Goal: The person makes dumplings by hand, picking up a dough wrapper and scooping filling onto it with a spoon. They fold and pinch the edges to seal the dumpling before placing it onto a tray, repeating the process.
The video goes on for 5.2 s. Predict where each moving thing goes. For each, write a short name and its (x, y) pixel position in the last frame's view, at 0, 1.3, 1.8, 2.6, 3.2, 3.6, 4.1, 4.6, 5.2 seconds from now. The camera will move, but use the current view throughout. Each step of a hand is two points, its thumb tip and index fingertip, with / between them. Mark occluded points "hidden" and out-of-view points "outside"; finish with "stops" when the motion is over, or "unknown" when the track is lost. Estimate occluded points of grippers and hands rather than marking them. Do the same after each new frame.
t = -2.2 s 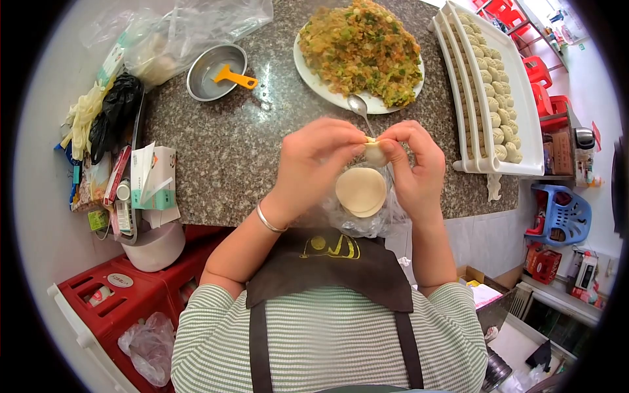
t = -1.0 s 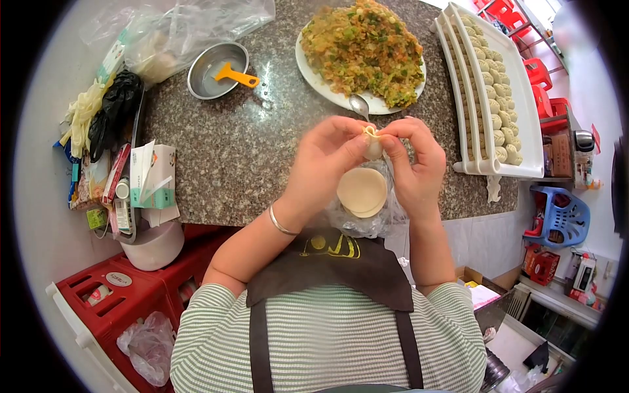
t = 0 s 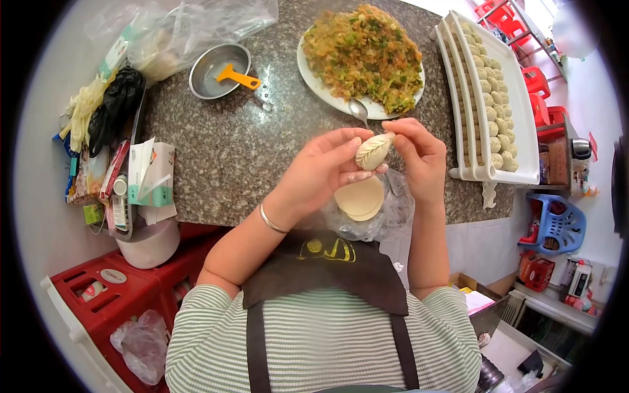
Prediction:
dough wrapper / dumpling: (359, 196) (368, 197) (346, 164) (322, 131) (329, 121) (324, 121) (315, 115) (326, 117) (366, 151)
metal spoon: (363, 116) (363, 116) (363, 116) (370, 113) (354, 138) (363, 114) (351, 136) (369, 123) (362, 119)
left hand: (356, 140)/(371, 135) (357, 194)/(351, 178) (341, 153)/(344, 147) (318, 127)/(327, 117) (311, 105)/(332, 100) (309, 109)/(330, 105) (297, 104)/(316, 97) (327, 130)/(328, 103) (354, 168)/(362, 144)
right hand: (391, 136)/(390, 131) (490, 53)/(486, 49) (421, 137)/(420, 112) (389, 137)/(383, 123) (381, 160)/(375, 145) (385, 142)/(380, 125) (375, 157)/(368, 142) (386, 154)/(385, 137) (376, 151)/(372, 142)

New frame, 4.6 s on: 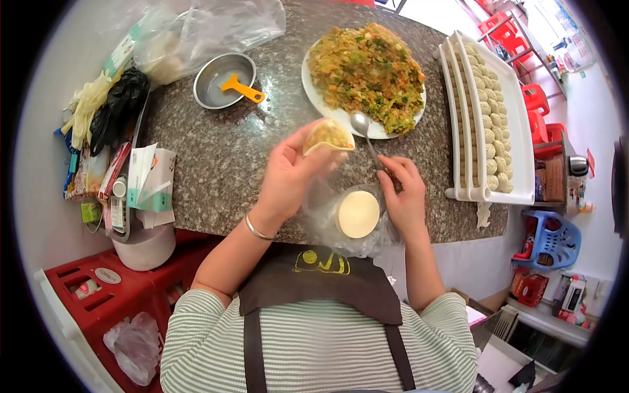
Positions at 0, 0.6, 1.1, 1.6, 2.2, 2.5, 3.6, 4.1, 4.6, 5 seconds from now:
dough wrapper / dumpling: (328, 138) (364, 173) (360, 173) (361, 174) (362, 177) (360, 175) (356, 175) (365, 181) stops
left hand: (329, 150)/(330, 122) (353, 188)/(362, 166) (350, 186)/(356, 173) (347, 183)/(352, 169) (348, 184)/(350, 167) (347, 179)/(350, 165) (353, 181)/(353, 163) (353, 183)/(357, 172) stops
right hand: (383, 173)/(384, 157) (375, 173)/(371, 164) (370, 175)/(372, 170) (372, 172)/(376, 167) (373, 172)/(376, 169) (370, 171)/(374, 168) (368, 175)/(371, 171) (372, 172)/(375, 169) (375, 170)/(379, 169) (370, 177)/(375, 174)

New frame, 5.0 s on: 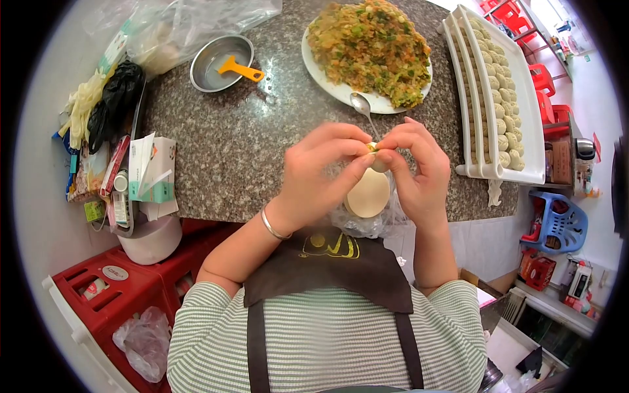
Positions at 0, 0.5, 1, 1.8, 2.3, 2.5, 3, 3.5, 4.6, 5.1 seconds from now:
dough wrapper / dumpling: (378, 157) (380, 158) (376, 158) (375, 159) (376, 154) (375, 149) (379, 153) (409, 146) hidden hidden
left hand: (365, 157)/(366, 149) (367, 160)/(366, 149) (367, 157)/(369, 145) (367, 155)/(370, 145) (372, 147)/(375, 137) (368, 142)/(369, 130) (361, 133)/(381, 138) (391, 140)/(397, 123) (373, 184)/(377, 167) (366, 194)/(369, 178)
right hand: (379, 151)/(384, 148) (389, 146)/(394, 144) (382, 145)/(386, 146) (378, 146)/(383, 144) (380, 141)/(384, 138) (378, 137)/(385, 140) (395, 133)/(390, 130) (405, 170)/(408, 128) (499, 41)/(497, 35) (386, 183)/(381, 166)

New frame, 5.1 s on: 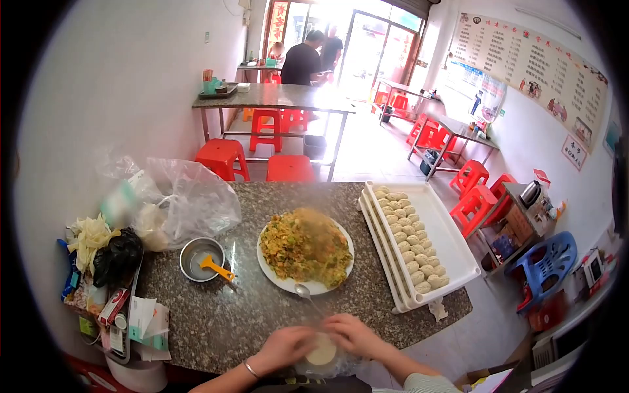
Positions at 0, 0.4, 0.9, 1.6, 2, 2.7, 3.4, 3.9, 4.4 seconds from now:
dough wrapper / dumpling: (321, 349) (321, 351) (320, 353) (321, 351) (316, 350) (294, 334) (261, 323) (273, 306) (280, 292)
metal spoon: (311, 302) (311, 302) (311, 302) (311, 302) (311, 302) (311, 302) (311, 301) (302, 286) (298, 300)
left hand: (316, 347)/(316, 336) (313, 350)/(314, 343) (312, 351)/(307, 338) (317, 357)/(316, 350) (298, 344)/(304, 343) (277, 329)/(291, 325) (248, 319)/(258, 312) (259, 303)/(269, 297) (267, 285)/(280, 279)
right hand: (330, 337)/(323, 328) (327, 340)/(326, 333) (319, 340)/(317, 334) (330, 353)/(323, 340) (329, 360)/(321, 344) (335, 328)/(336, 313) (324, 317)/(325, 304) (317, 298)/(311, 289) (314, 312)/(308, 303)

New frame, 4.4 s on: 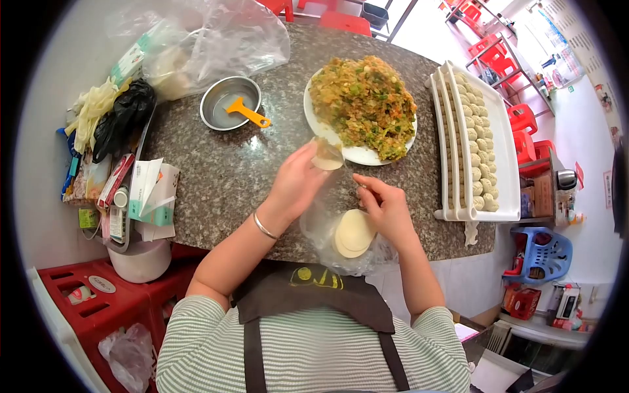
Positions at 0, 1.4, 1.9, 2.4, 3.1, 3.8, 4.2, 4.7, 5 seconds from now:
dough wrapper / dumpling: (327, 154) (316, 147) (352, 166) (356, 173) (362, 183) (369, 202) (368, 200) (372, 199) (375, 200)
metal spoon: (347, 169) (365, 162) stops
left hand: (313, 141)/(330, 136) (314, 148)/(321, 135) (346, 178)/(345, 151) (348, 186)/(352, 172) (353, 191)/(354, 177) (358, 206)/(363, 190) (358, 202)/(358, 188) (365, 200)/(366, 190) (364, 199)/(369, 190)
right hand: (363, 190)/(358, 175) (377, 183)/(373, 168) (369, 177)/(368, 167) (369, 182)/(371, 174) (376, 185)/(380, 182) (379, 202)/(381, 199) (382, 200)/(384, 199) stops

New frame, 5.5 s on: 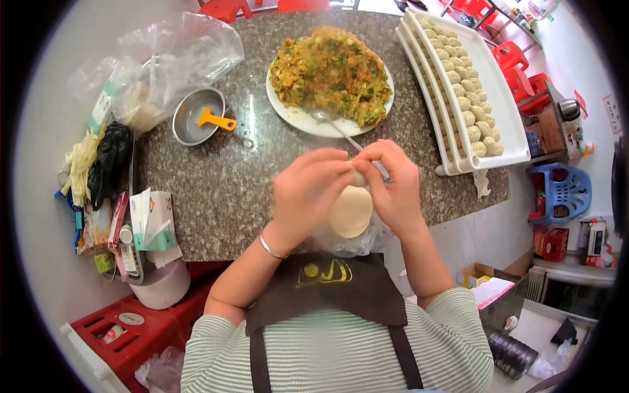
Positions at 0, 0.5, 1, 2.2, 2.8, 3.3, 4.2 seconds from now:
dough wrapper / dumpling: (358, 175) (353, 175) (350, 178) (348, 171) (353, 175) (448, 103) (457, 35)
left hand: (341, 174)/(344, 165) (339, 174)/(339, 164) (341, 176)/(339, 165) (339, 168)/(341, 155) (335, 163)/(354, 160) (366, 187)/(367, 168) (350, 201)/(346, 191)
right hand: (361, 165)/(363, 163) (360, 166)/(361, 163) (357, 167)/(359, 165) (352, 162)/(357, 160) (366, 159)/(363, 156) (439, 119)/(442, 91) (450, 31)/(454, 29)

